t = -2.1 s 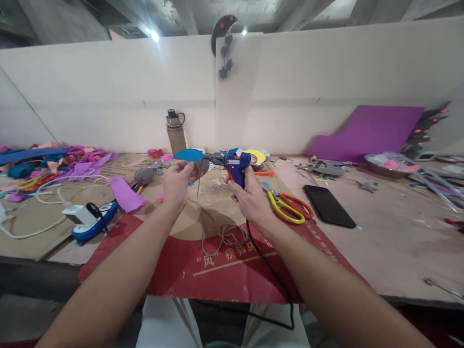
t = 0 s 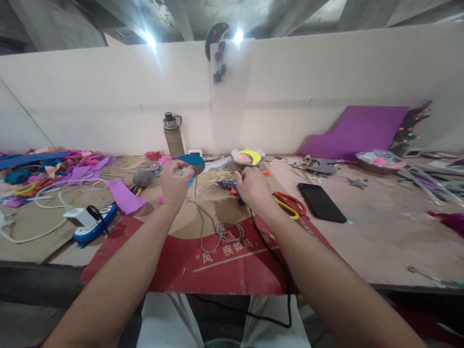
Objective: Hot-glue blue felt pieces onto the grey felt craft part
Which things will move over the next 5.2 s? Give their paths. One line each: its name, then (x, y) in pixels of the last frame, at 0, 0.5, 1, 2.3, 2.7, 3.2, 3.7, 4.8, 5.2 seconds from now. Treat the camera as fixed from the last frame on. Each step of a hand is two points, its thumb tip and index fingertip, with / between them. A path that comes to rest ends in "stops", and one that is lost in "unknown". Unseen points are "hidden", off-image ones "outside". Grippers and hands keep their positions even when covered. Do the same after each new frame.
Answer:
blue and grey felt crescent: (194, 161) (195, 163) (201, 166) stops
blue hot glue gun: (233, 187) (245, 185) stops
left hand: (190, 169)/(190, 168) (194, 168)/(192, 169) (199, 167)/(192, 170) (200, 168)/(199, 167) (206, 169)/(201, 171) (205, 169)/(200, 168) (207, 169)/(202, 167) (210, 174)/(205, 172) (208, 172)/(203, 171)
right hand: (233, 176)/(241, 180) (207, 172)/(210, 171) (214, 166)/(215, 167) (215, 166)/(221, 174) (213, 168)/(216, 175) (212, 171)/(217, 174) (211, 172)/(215, 175) stops

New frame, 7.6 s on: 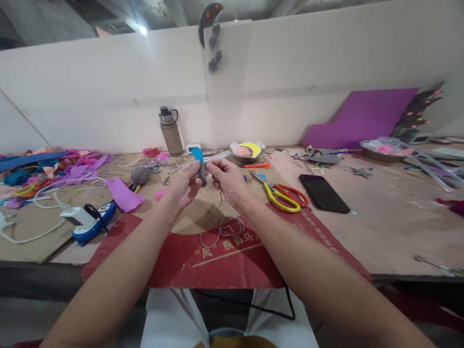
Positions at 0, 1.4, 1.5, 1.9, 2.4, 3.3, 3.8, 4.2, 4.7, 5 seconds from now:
blue and grey felt crescent: (200, 161) (211, 159) (211, 159) (209, 159) (175, 146) (186, 154) (192, 155) stops
blue hot glue gun: (243, 178) (243, 178) (243, 178) (243, 178) (238, 169) (228, 154) (219, 160) stops
left hand: (200, 162)/(203, 164) (207, 165)/(204, 162) (206, 165)/(204, 162) (203, 162)/(200, 165) (169, 150)/(166, 154) (179, 156)/(177, 159) (186, 157)/(185, 161) stops
right hand: (206, 164)/(208, 168) (208, 164)/(209, 169) (208, 164)/(209, 169) (206, 167)/(205, 169) (210, 166)/(210, 177) (223, 170)/(226, 155) (219, 176)/(215, 158) (217, 179)/(214, 163) stops

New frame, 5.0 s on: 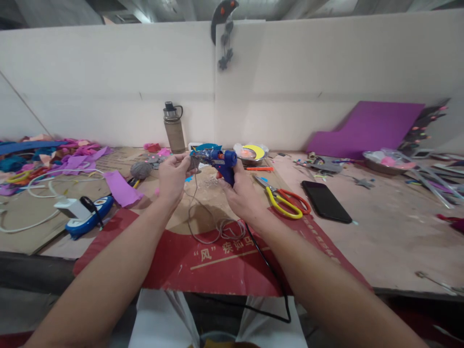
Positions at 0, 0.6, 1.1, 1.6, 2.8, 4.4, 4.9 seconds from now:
blue and grey felt crescent: (197, 153) (196, 152) (196, 153) (193, 152) (194, 151) hidden (206, 159)
blue hot glue gun: (224, 162) (226, 162) (226, 163) (228, 160) (230, 160) (236, 182) (249, 184)
right hand: (221, 179)/(219, 161) (223, 177)/(224, 151) (222, 177)/(220, 156) (225, 176)/(224, 156) (226, 176)/(226, 156) (236, 177)/(243, 180) (204, 168)/(208, 167)

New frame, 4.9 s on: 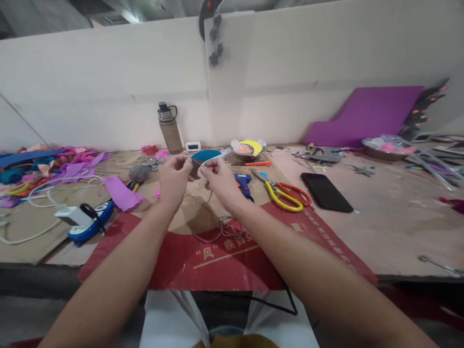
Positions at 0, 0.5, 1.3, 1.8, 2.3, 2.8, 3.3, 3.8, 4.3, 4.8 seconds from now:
blue and grey felt crescent: (202, 159) (206, 159) (208, 158) (209, 159) (207, 160) (209, 166) (210, 163) (207, 165) (209, 164) (204, 162)
left hand: (191, 160)/(193, 160) (197, 161)/(194, 164) (198, 160)/(199, 160) (200, 161)/(201, 159) (200, 162)/(200, 160) (207, 162)/(202, 166) (212, 165)/(215, 171) (210, 165)/(204, 171) (209, 164)/(207, 168) (201, 162)/(200, 168)
right hand: (200, 168)/(205, 166) (212, 161)/(214, 165) (213, 159)/(217, 165) (215, 160)/(220, 166) (212, 163)/(215, 167) (211, 165)/(212, 168) (211, 167)/(213, 169) (213, 168)/(214, 171) (215, 164)/(217, 161) (214, 167)/(216, 156)

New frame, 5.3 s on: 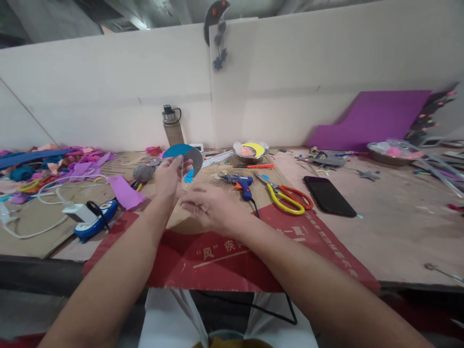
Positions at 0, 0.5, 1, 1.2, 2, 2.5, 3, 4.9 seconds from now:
blue and grey felt crescent: (187, 155) (183, 152) (210, 166) (214, 169) (215, 170) (193, 159) (190, 158) (195, 158)
blue hot glue gun: (242, 184) (239, 182) hidden hidden hidden (240, 181) (241, 171) hidden
left hand: (183, 154)/(179, 159) (176, 154)/(174, 156) (208, 165)/(204, 170) (212, 169)/(204, 174) (213, 171)/(203, 176) (191, 160)/(186, 163) (186, 160)/(182, 162) (194, 160)/(191, 163)
right hand: (182, 204)/(182, 214) (237, 180)/(244, 183) (219, 166)/(217, 166) (220, 167)/(222, 173) (222, 169)/(221, 172) (235, 187)/(243, 189) (237, 179)/(238, 177) unknown

